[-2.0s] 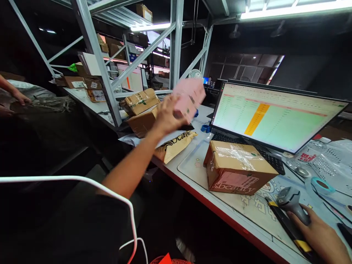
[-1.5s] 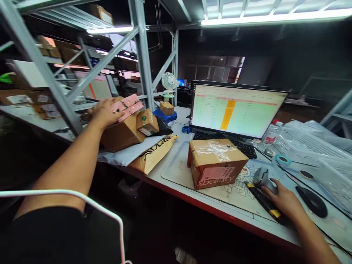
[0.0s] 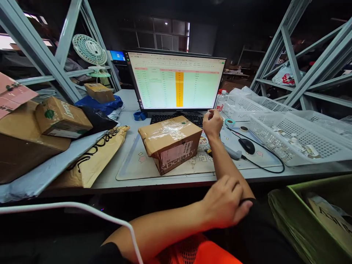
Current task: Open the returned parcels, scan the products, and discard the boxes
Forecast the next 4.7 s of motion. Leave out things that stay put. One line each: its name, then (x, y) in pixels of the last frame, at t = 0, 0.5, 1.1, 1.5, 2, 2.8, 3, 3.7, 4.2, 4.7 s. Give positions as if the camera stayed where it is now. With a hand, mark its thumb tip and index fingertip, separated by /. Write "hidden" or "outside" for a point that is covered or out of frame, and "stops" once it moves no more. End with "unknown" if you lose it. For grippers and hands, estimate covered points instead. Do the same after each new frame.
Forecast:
brown cardboard box printed 'beauty': (171, 144) (171, 144) (172, 142) (161, 146) (153, 145) (156, 146) (156, 145) (156, 150) (165, 147) (163, 147)
yellow and black utility knife: (209, 153) (210, 152) (211, 151) (211, 151) (202, 143) (191, 142) (193, 149) (211, 158) (194, 159) (192, 123)
left hand: (254, 204)/(243, 190) (189, 163)/(193, 150) (163, 148)/(149, 133) (136, 136)/(134, 131) (115, 124)/(122, 125) (145, 124)/(143, 125) (145, 124)/(142, 125) (165, 165)/(171, 152) (162, 155)/(156, 129) (164, 153)/(157, 142)
right hand: (208, 113)/(208, 110) (200, 128)/(199, 124) (195, 125)/(193, 121) (211, 152)/(211, 146) (196, 131)/(194, 135) (183, 128)/(185, 135) (185, 133)/(186, 140) (201, 140)/(202, 141) (184, 141)/(186, 145) (195, 127)/(193, 119)

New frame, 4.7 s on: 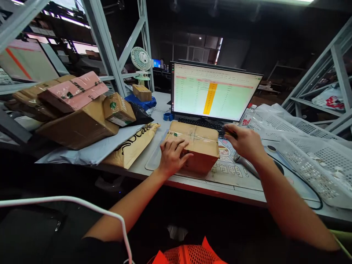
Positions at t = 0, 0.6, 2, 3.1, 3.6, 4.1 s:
brown cardboard box printed 'beauty': (194, 148) (195, 151) (193, 151) (194, 156) (194, 148) (188, 148)
yellow and black utility knife: (230, 132) (206, 124) (243, 167) stops
left hand: (193, 154)/(189, 143) (193, 150)/(187, 143) (187, 148)/(199, 147) (187, 150)/(197, 146) (193, 119)/(193, 122) (187, 121)/(185, 125)
right hand: (225, 136)/(224, 128) (185, 133)/(186, 135) (197, 170)/(196, 158) (201, 176)/(198, 164) (200, 167)/(199, 157) (198, 165)/(199, 154)

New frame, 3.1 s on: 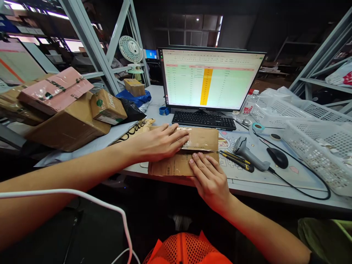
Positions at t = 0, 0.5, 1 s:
brown cardboard box printed 'beauty': (185, 153) (184, 144) (181, 143)
left hand: (177, 146)/(188, 141) (181, 112)/(184, 114) (180, 114)/(179, 119)
right hand: (192, 173)/(189, 161) (191, 163)/(190, 153) (190, 161)/(191, 149)

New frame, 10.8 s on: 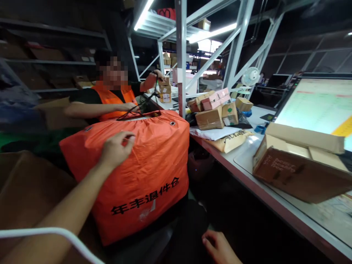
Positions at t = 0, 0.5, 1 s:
brown cardboard box printed 'beauty': (303, 167) (303, 167) (290, 160)
left hand: (133, 140)/(134, 138) (243, 163)/(247, 163) (306, 146)/(293, 151)

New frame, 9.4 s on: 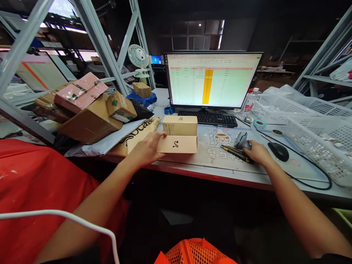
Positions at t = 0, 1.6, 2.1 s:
grey barcode scanner: (244, 143) (247, 136) (242, 140)
left hand: (165, 152)/(165, 136) (175, 138)/(174, 130) (173, 123)/(169, 118)
right hand: (242, 150)/(246, 144) (245, 141)/(249, 143) (242, 144)/(245, 140)

